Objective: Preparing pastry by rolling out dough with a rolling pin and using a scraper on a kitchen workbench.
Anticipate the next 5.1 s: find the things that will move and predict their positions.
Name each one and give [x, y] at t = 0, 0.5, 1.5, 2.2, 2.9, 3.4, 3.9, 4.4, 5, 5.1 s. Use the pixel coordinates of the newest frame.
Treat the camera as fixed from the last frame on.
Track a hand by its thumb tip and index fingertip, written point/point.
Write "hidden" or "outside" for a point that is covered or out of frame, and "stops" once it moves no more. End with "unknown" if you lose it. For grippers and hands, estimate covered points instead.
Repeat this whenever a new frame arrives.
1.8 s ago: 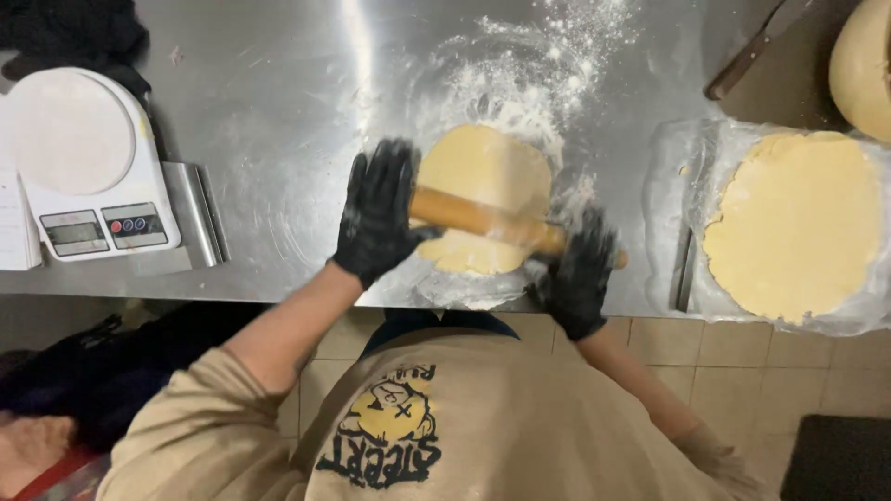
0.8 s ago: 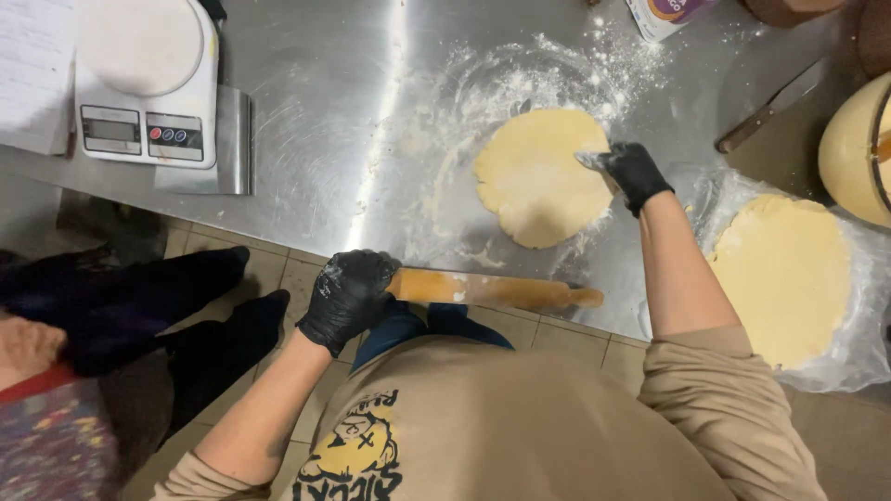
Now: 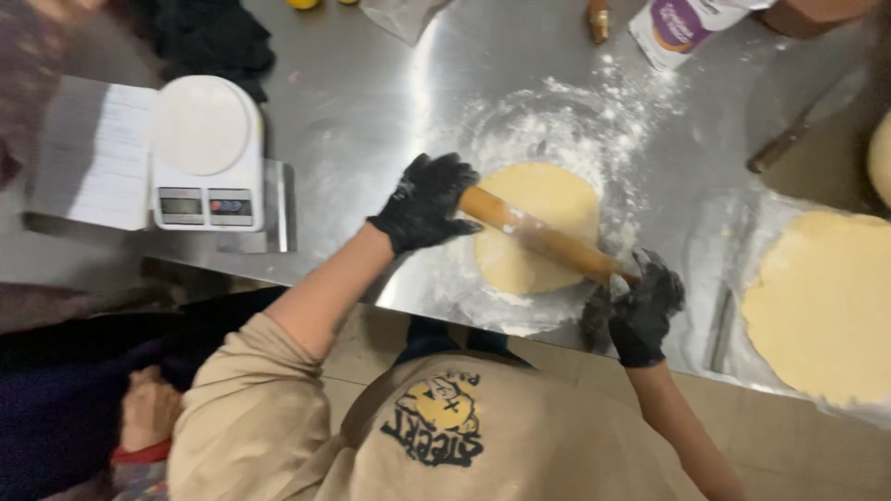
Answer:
wooden rolling pin: [536, 235] [551, 199] [545, 171] [544, 250] [533, 233] [494, 274] [529, 276] [484, 194] [513, 230] [527, 240]
left hand: [476, 231]/[473, 176] [513, 158]/[487, 116] [497, 137]/[478, 90] [486, 278]/[484, 218] [512, 178]/[501, 144] [459, 257]/[468, 199] [469, 318]/[466, 271] [416, 193]/[383, 170] [485, 284]/[466, 229] [490, 312]/[486, 261]
right hand: [615, 277]/[628, 256] [630, 211]/[623, 198] [625, 146]/[648, 115] [590, 299]/[606, 274] [631, 257]/[635, 257] [531, 323]/[559, 289] [592, 284]/[597, 246] [536, 99]/[544, 72] [566, 188]/[567, 144] [580, 216]/[584, 171]

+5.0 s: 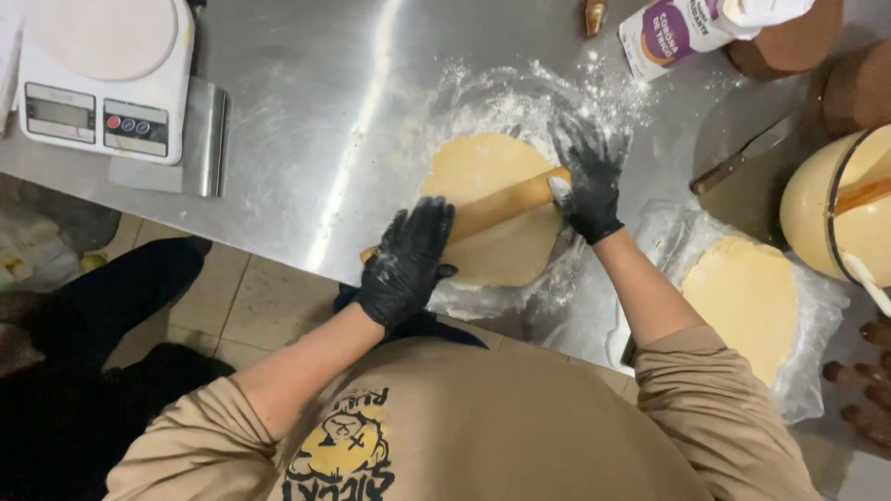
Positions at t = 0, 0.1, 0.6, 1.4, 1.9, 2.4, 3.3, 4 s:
wooden rolling pin: [487, 213] [500, 227] [512, 256] [535, 184] [488, 232] [492, 263] [474, 192] [508, 281]
left hand: [451, 267]/[441, 205] [451, 295]/[458, 242] [438, 217]/[472, 194] [578, 120]/[597, 68] [464, 224]/[493, 164] [417, 253]/[435, 211] [405, 153]/[357, 109] [416, 302]/[439, 267]
right hand: [544, 178]/[553, 133] [553, 210]/[566, 165] [570, 306]/[576, 286] [593, 234]/[627, 207] [489, 313]/[537, 291] [556, 306]/[561, 269] [537, 128]/[550, 88] [573, 277]/[578, 251]

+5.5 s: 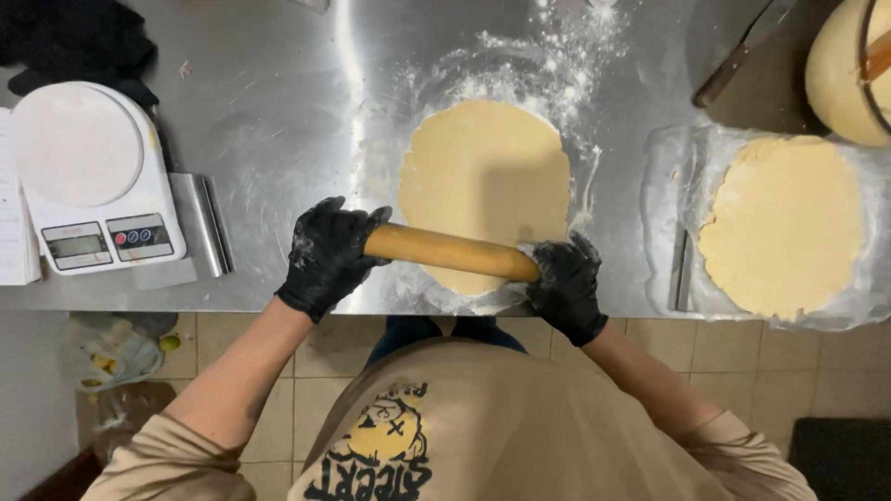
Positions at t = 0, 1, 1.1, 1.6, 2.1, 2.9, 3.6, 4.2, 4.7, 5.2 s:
wooden rolling pin: [450, 252] [480, 183] [494, 178] [524, 189] [557, 211] [522, 247] [581, 199] [562, 136] [507, 140] [449, 177]
left hand: [387, 254]/[388, 209] [501, 231]/[450, 177] [525, 254]/[483, 195] [545, 266]/[502, 202] [566, 300]/[542, 231] [477, 240]/[499, 215] [634, 173]/[636, 107] [435, 19]/[449, 17] [561, 106]/[574, 53] [428, 184]/[454, 121]
right hand: [529, 277]/[531, 242] [503, 101]/[486, 63] [534, 116]/[521, 75] [561, 124]/[563, 92] [575, 173]/[567, 137] [584, 288]/[586, 251] [594, 275]/[640, 226] [586, 219]/[603, 196] [561, 204]/[569, 172] [458, 266]/[489, 216]

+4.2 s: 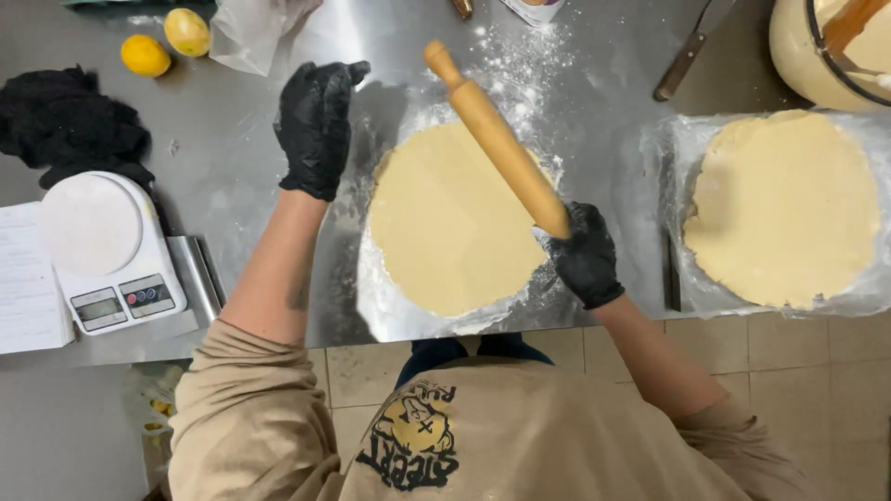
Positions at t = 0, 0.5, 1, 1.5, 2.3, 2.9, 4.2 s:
wooden rolling pin: [508, 156] [460, 166] [396, 209] [424, 178] [498, 162] [508, 168] [479, 141]
left hand: [343, 78]/[360, 72] [505, 128]/[510, 77] [382, 218]/[393, 159] [366, 195]/[351, 102] outside [354, 107]/[359, 78] [519, 103]/[527, 37]
right hand: [545, 232]/[558, 208] [521, 220]/[523, 188] [416, 292]/[437, 242] [458, 261]/[474, 221] [507, 238]/[515, 227] [515, 250]/[534, 217] [534, 174]/[549, 134]

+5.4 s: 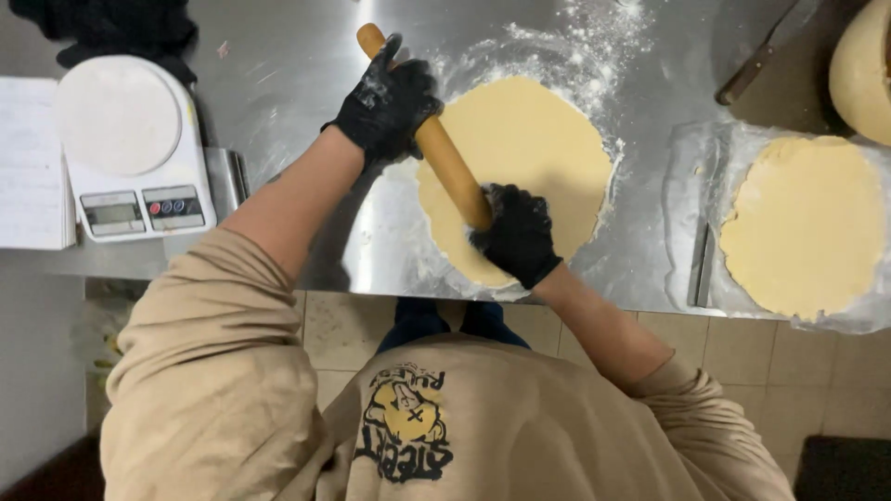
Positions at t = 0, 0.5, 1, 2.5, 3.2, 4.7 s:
wooden rolling pin: [445, 160] [522, 259] [486, 254] [495, 226] [578, 198] [602, 196]
white digital kitchen scale: [132, 149] [132, 149] [132, 149] [132, 149] [132, 149] outside
left hand: [425, 116]/[427, 108] [494, 306]/[473, 270] [451, 323]/[415, 299] [452, 175]/[479, 150] [241, 122]/[182, 100] outside
right hand: [473, 228]/[487, 187] [580, 233]/[564, 206] [518, 222]/[516, 170] [512, 295]/[531, 271] [591, 261]/[604, 232] [607, 267]/[625, 216]

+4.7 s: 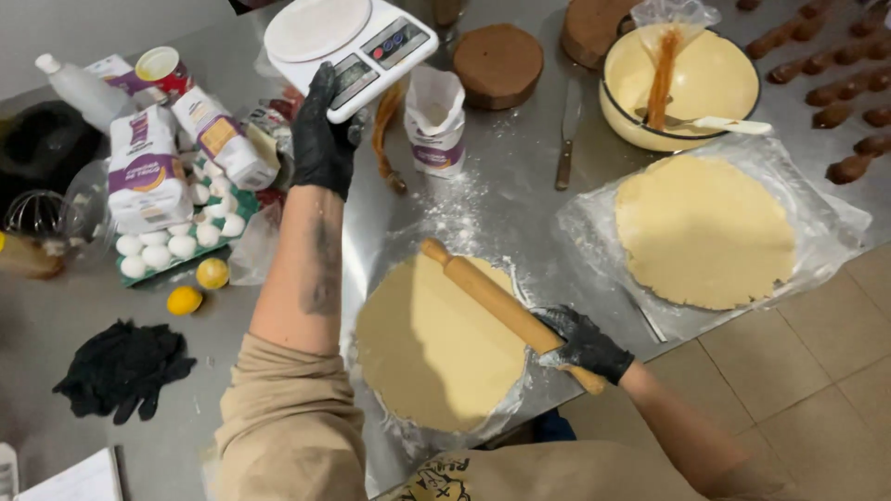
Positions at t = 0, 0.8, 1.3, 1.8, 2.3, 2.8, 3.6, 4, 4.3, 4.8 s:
wooden rolling pin: [504, 309] [519, 298] [523, 296] [498, 296] [459, 303] [459, 339] [466, 422] [415, 393] [397, 373] [355, 327]
white digital kitchen scale: [345, 45] outside [542, 6] hidden hidden hidden hidden hidden hidden hidden
left hand: [325, 69]/[343, 72] outside/[534, 4] outside unknown
right hand: [542, 361]/[532, 312] [560, 350]/[547, 298] [557, 343]/[544, 291] [540, 353]/[534, 306] [532, 313]/[514, 285] [493, 296]/[493, 262] [538, 396]/[517, 371] [432, 322]/[419, 288] [432, 356]/[415, 307] [408, 306]/[388, 284]

